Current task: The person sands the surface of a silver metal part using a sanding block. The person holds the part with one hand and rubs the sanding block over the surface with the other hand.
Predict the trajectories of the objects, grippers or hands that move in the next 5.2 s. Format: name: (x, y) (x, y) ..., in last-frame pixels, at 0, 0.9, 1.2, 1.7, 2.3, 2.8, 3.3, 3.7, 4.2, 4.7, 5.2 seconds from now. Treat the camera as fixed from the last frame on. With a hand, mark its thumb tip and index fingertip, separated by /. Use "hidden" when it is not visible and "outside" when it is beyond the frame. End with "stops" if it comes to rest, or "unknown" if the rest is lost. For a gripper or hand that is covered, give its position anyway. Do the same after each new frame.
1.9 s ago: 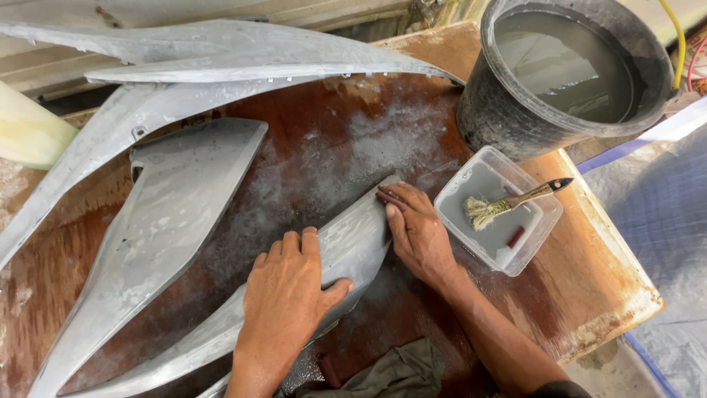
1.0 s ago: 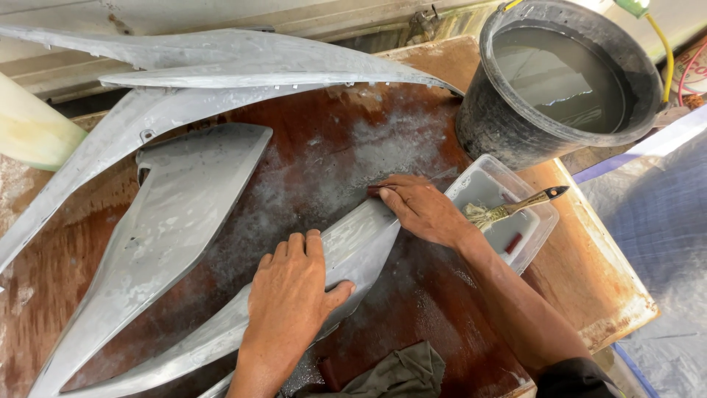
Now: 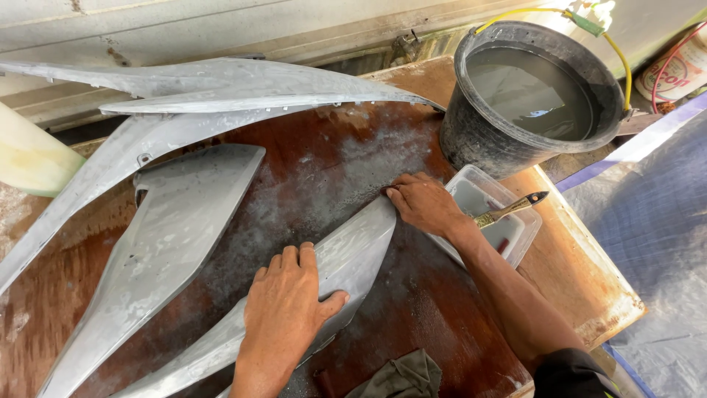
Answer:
dark red sanding block: (390, 189) (380, 194) (373, 213) (387, 224) (377, 240) (393, 228) (382, 233) (406, 230) (457, 205) (449, 213) (442, 202)
left hand: (343, 295)/(304, 260) (342, 295)/(304, 265) (342, 297)/(304, 264) (342, 298)/(304, 262) (343, 298)/(303, 256) (341, 298)/(305, 250) (356, 293)/(335, 250) (384, 283)/(362, 239) (466, 264)/(447, 240) (466, 249)/(442, 238) (403, 249)/(388, 219)
right hand: (392, 192)/(397, 199) (383, 199)/(381, 196) (374, 223)/(364, 213) (384, 235)/(377, 218) (377, 252)/(367, 240) (390, 239)/(383, 227) (380, 249)/(371, 234) (406, 247)/(396, 230) (454, 213)/(452, 206) (446, 217)/(445, 213) (439, 217)/(434, 209)

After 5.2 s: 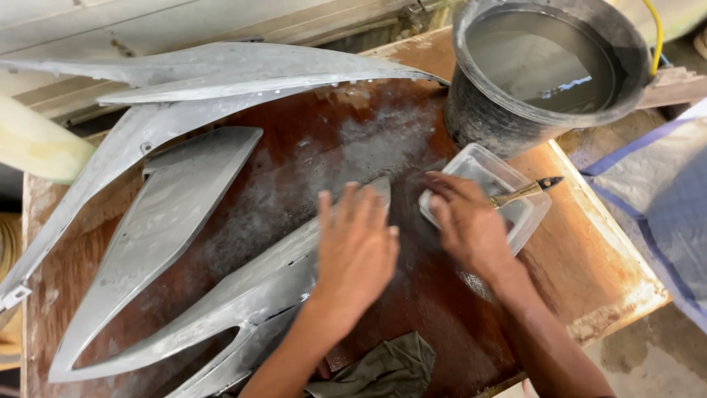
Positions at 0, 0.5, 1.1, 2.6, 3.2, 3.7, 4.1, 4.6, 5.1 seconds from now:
dark red sanding block: (436, 185) (392, 217) (385, 223) (393, 216) (398, 215) (395, 198) (400, 231) (396, 218) (383, 239)
silver fairing panel with oval cutout: (281, 285) (287, 289) (289, 293) stops
left hand: (391, 233)/(378, 202) (355, 265)/(319, 223) (354, 274)/(318, 229) (352, 275)/(317, 231) stops
right hand: (432, 201)/(429, 192) (389, 232)/(381, 214) (382, 238)/(376, 218) (389, 229)/(385, 212) (394, 226)/(388, 213) (386, 209)/(388, 196) (391, 247)/(393, 229) (391, 233)/(388, 213) (377, 259)/(374, 228)

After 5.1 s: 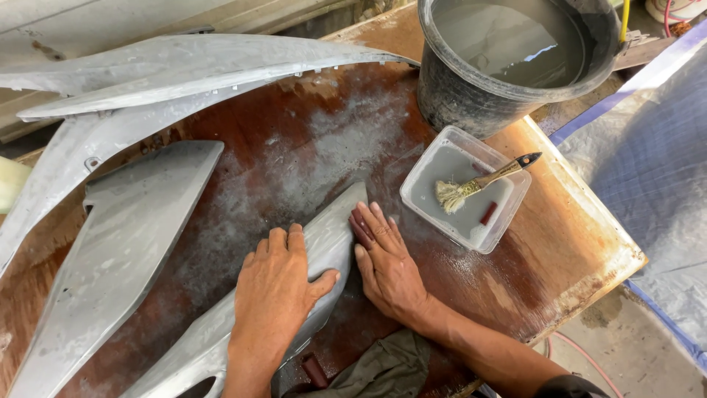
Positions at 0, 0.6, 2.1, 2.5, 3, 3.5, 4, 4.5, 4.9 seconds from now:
dark red sanding block: (361, 229) (366, 223) (350, 230) (348, 226) (328, 238) (341, 225) (352, 207) (344, 196) (327, 198)
right hand: (357, 250)/(350, 218) (361, 244)/(358, 209) (349, 248)/(339, 225) (348, 244)/(338, 221) (332, 258)/(317, 236) (345, 242)/(328, 222) (352, 221)/(342, 208) (348, 208)/(338, 201) (337, 202)/(325, 205)

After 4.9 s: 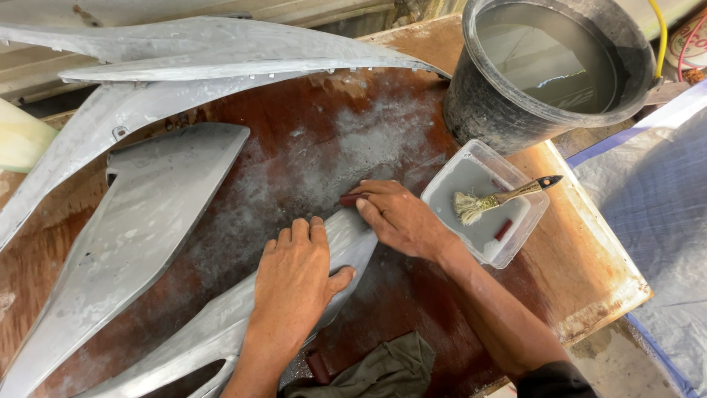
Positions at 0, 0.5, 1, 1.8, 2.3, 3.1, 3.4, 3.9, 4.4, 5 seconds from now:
dark red sanding block: (352, 199) (374, 184) (380, 184) (384, 191) (372, 216) (366, 230) (379, 221) (380, 223) stops
left hand: (349, 271)/(311, 225) (349, 270)/(312, 224) (350, 271)/(313, 224) (351, 270)/(314, 227) (351, 269)/(312, 225) (351, 271)/(313, 227) (352, 270)/(313, 230) (350, 270)/(314, 230) (354, 270)/(314, 231) (327, 291)/(283, 241)
right hand: (363, 203)/(348, 205) (376, 187)/(379, 195) (389, 189)/(384, 195) (387, 200)/(388, 192) (373, 234)/(362, 214) (364, 249)/(355, 222) (379, 238)/(369, 220) (380, 240)/(369, 222) stops

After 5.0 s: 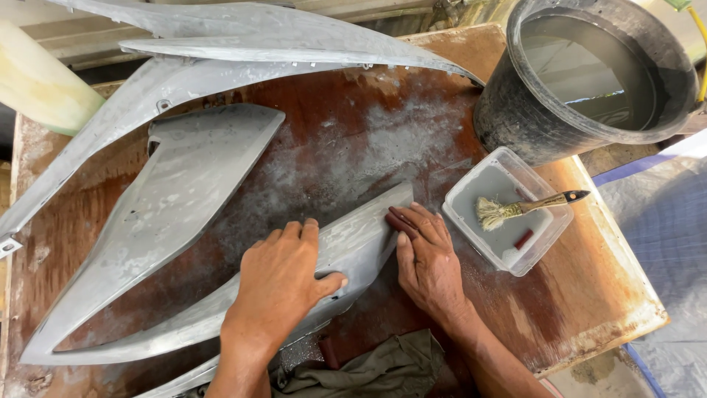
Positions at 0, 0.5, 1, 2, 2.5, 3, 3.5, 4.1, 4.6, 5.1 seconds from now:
dark red sanding block: (402, 222) (399, 230) (394, 237) (418, 212) (419, 203) (420, 204) (417, 209) (418, 211) (421, 209) (404, 223)
left hand: (345, 280)/(306, 227) (344, 284)/(308, 247) (343, 284)/(307, 253) (346, 285)/(307, 252) (347, 284)/(309, 254) (347, 285)/(309, 255) stops
right hand: (400, 238)/(389, 220) (397, 245)/(388, 224) (392, 252)/(382, 230) (415, 224)/(409, 205) (416, 215)/(408, 198) (422, 217)/(408, 202) (417, 225)/(406, 207) (417, 226)/(406, 211) (417, 224)/(411, 205) (401, 239)/(392, 220)

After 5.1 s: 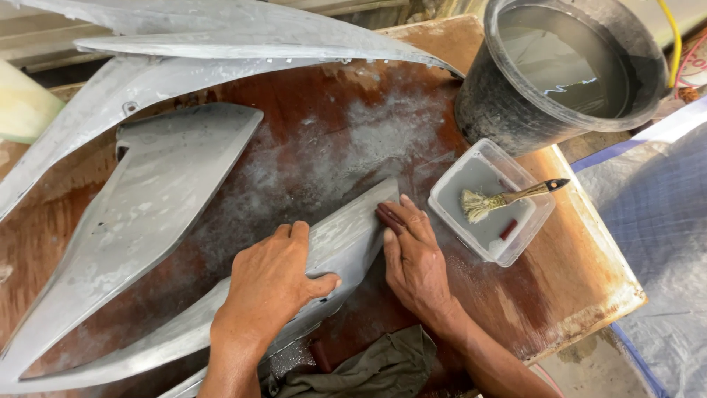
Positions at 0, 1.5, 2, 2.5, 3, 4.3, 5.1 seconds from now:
dark red sanding block: (390, 218) (346, 237) (341, 211) (368, 184) (394, 174) (386, 223) (368, 239)
left hand: (336, 282)/(299, 255) (332, 282)/(298, 249) (333, 280)/(301, 229) (333, 281)/(298, 254) (334, 281)/(297, 256) (330, 281)/(299, 231) (331, 281)/(297, 252)
right hand: (387, 235)/(378, 215) (348, 255)/(332, 234) (341, 225)/(330, 223) (373, 189)/(371, 191) (397, 179)/(401, 194) (388, 233)/(372, 218) (367, 258)/(357, 231)

